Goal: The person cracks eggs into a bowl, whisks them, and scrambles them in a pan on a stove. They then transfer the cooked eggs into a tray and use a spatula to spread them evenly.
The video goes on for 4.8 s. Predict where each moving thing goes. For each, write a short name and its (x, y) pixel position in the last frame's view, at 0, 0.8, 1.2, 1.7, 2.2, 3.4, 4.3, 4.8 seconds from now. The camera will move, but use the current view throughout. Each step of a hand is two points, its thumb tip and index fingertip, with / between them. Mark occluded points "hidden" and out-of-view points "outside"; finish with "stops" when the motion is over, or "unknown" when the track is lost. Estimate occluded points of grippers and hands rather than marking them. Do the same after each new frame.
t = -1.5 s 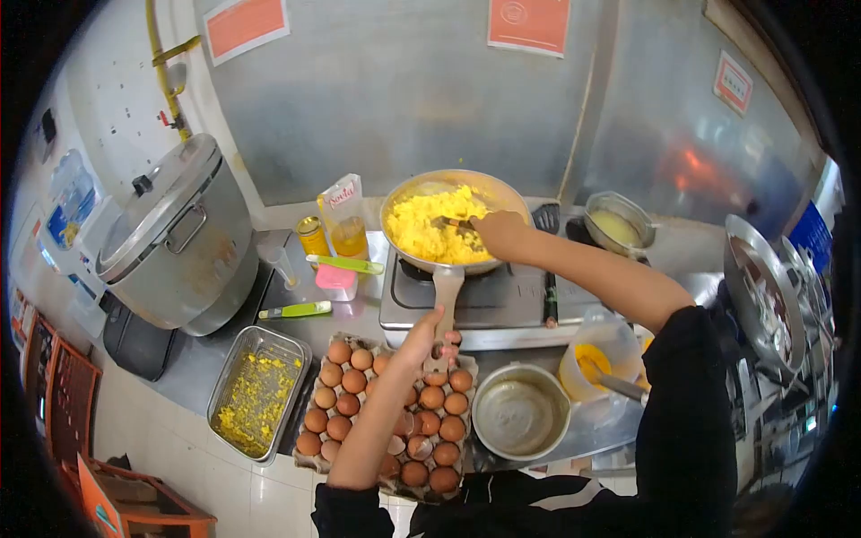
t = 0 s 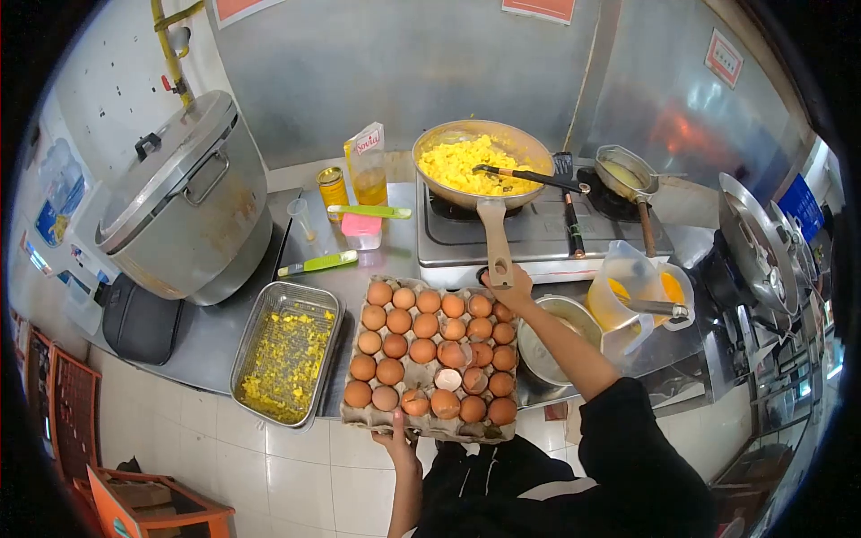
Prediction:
frying pan with beige handle: (482, 164) (482, 164) (487, 161) (493, 161) (483, 166) (500, 150) (411, 163) (249, 302)
pale yellow spatula with black handle: (527, 175) (535, 170) (553, 189) (546, 187) (573, 194) (539, 217) stops
left hand: (397, 414)/(374, 419) (459, 272)/(453, 261) (497, 239)/(508, 249) (471, 247)/(508, 241) (448, 263)/(445, 262) (302, 400)/(287, 411) (498, 312)/(506, 304) (329, 472)/(345, 461)
right hand: (484, 275)/(497, 272) (574, 195)/(569, 179) (582, 227)/(581, 214) (574, 226)/(573, 215) (583, 229)/(571, 238) (498, 220)/(496, 229) (490, 333)/(490, 315) (343, 490)/(340, 486)

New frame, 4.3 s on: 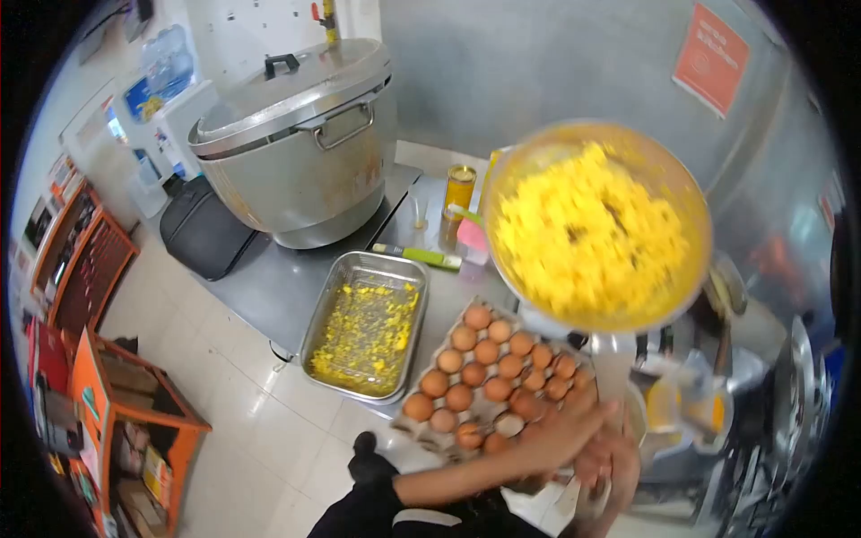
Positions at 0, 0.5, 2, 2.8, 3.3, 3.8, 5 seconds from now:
frying pan with beige handle: (596, 226) (388, 306) (316, 291) (300, 283) (277, 277) (265, 272) (436, 268)
left hand: (611, 401)/(610, 389) (389, 495)/(408, 487) (331, 420)/(359, 439) (299, 415)/(321, 437) (280, 415)/(304, 439) (271, 421)/(289, 446) (439, 459)/(475, 457)
right hand: (598, 417)/(600, 399) (402, 519)/(402, 515) (298, 450)/(320, 438) (297, 458)/(334, 432) (276, 461)/(316, 439) (263, 466)/(302, 451) (411, 481)/(420, 477)

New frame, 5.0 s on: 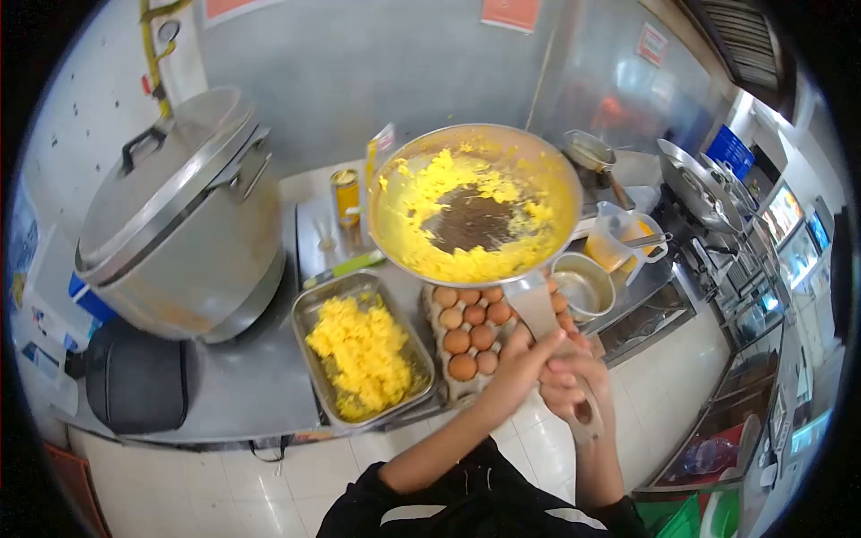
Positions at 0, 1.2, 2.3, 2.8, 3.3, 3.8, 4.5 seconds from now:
frying pan with beige handle: (474, 206) (517, 140) (500, 142) (506, 141) stops
black slotted turner with copper band: hidden (549, 175) (501, 142) (490, 138) (522, 128) (523, 158) (490, 135)
left hand: (559, 328)/(566, 318) (538, 202)/(538, 202) stops
right hand: (557, 360)/(558, 353) (568, 197)/(571, 197) (528, 140)/(526, 135) (537, 131)/(529, 129) (524, 105)/(517, 101) (551, 127)/(536, 137) (526, 126)/(518, 136)

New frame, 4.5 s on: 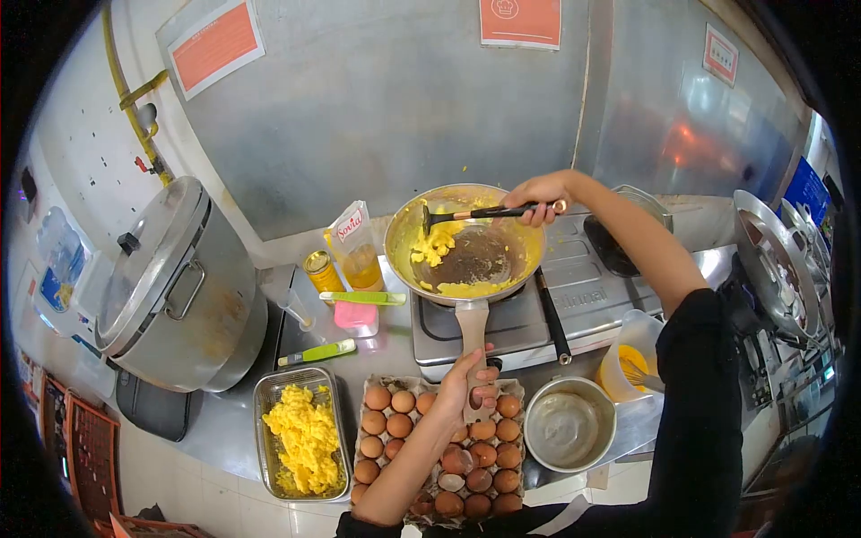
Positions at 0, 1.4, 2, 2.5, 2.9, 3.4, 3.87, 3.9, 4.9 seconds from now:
frying pan with beige handle: (464, 243) (449, 250) (449, 258) (380, 354) (303, 470) (300, 510) (330, 473) (334, 470) (341, 452)
black slotted turner with copper band: (471, 214) (469, 275) (491, 274) (435, 346) (242, 476) (186, 471) (357, 404) (356, 395) (374, 501)
left hand: (478, 348)/(491, 349) (473, 357)/(484, 359) (465, 339)/(463, 351) (414, 488)/(420, 477) outside outside outside outside outside
right hand: (508, 209)/(498, 223) (515, 277)/(509, 262) (548, 287)/(544, 270) (540, 362)/(525, 329) (267, 483)/(263, 460) (213, 498)/(206, 489) (419, 409)/(400, 379) (418, 394)/(399, 366) (395, 505)/(402, 480)

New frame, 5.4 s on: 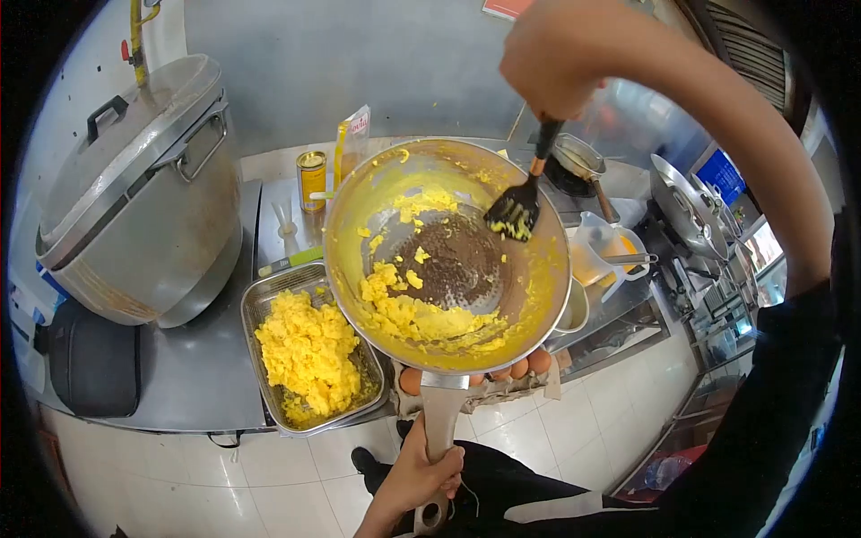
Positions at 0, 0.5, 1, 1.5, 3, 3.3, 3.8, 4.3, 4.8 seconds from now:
frying pan with beige handle: (445, 256) (453, 255) (462, 259) (446, 253) (428, 306) (434, 304) (435, 312) (426, 307) (431, 299)
black slotted turner with copper band: (535, 168) (545, 214) (539, 261) (495, 285) (461, 253) (436, 294) (336, 270) (382, 259) (415, 252)
left hand: (464, 455)/(447, 413) (460, 461)/(441, 417) (459, 454)/(440, 411) (471, 450)/(449, 408) (478, 478)/(465, 458) (481, 470)/(468, 452) (472, 477)/(461, 458) (469, 471)/(457, 454) (475, 466)/(465, 445)
right hand: (596, 136)/(562, 127) (532, 153)/(514, 167) (570, 188)/(553, 214) (575, 248)/(548, 258) (526, 206)/(500, 196) (507, 267)/(485, 252) (417, 239)/(404, 225) (526, 266)/(531, 268) (495, 264)/(475, 244)

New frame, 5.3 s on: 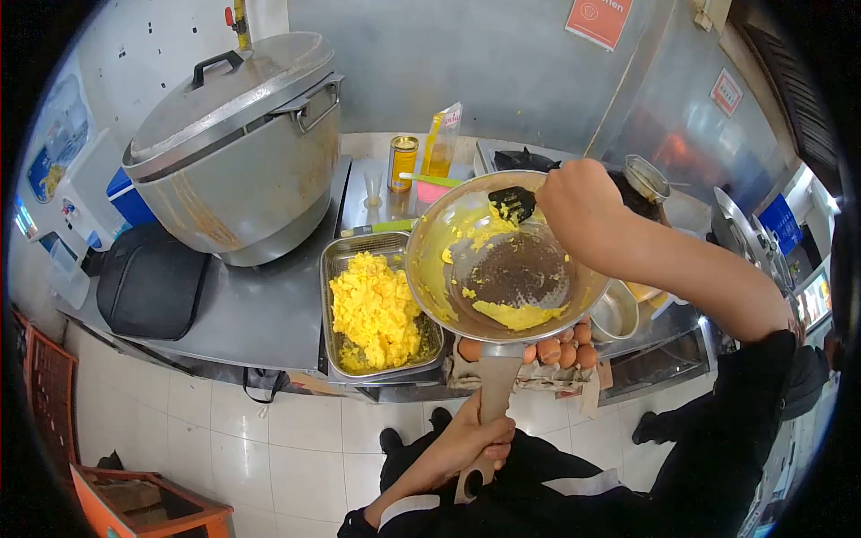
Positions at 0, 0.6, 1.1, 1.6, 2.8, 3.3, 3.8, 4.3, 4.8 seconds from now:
frying pan with beige handle: (507, 257) (504, 257) (505, 256) (483, 255) (610, 166) (585, 141) (559, 139) (515, 143) (515, 143)
black slotted turner with copper band: (525, 203) (526, 203) (497, 246) (472, 232) (622, 112) (649, 132) (573, 150) (365, 241) (308, 274)
left hand: (516, 424)/(511, 396) (509, 423)/(503, 398) (506, 422)/(503, 397) (497, 414)/(492, 393) (575, 244)/(570, 247) (571, 200)/(564, 196) (551, 188)/(563, 203) (408, 417)/(415, 403) (280, 413)/(286, 406)
right hand: (574, 218)/(572, 216) (572, 191)/(570, 185) (566, 207)/(532, 206) (555, 204)/(518, 196) (663, 158)/(650, 146) (676, 171)/(666, 169) (632, 195)/(625, 185) (446, 269)/(416, 245) (378, 289)/(341, 265)

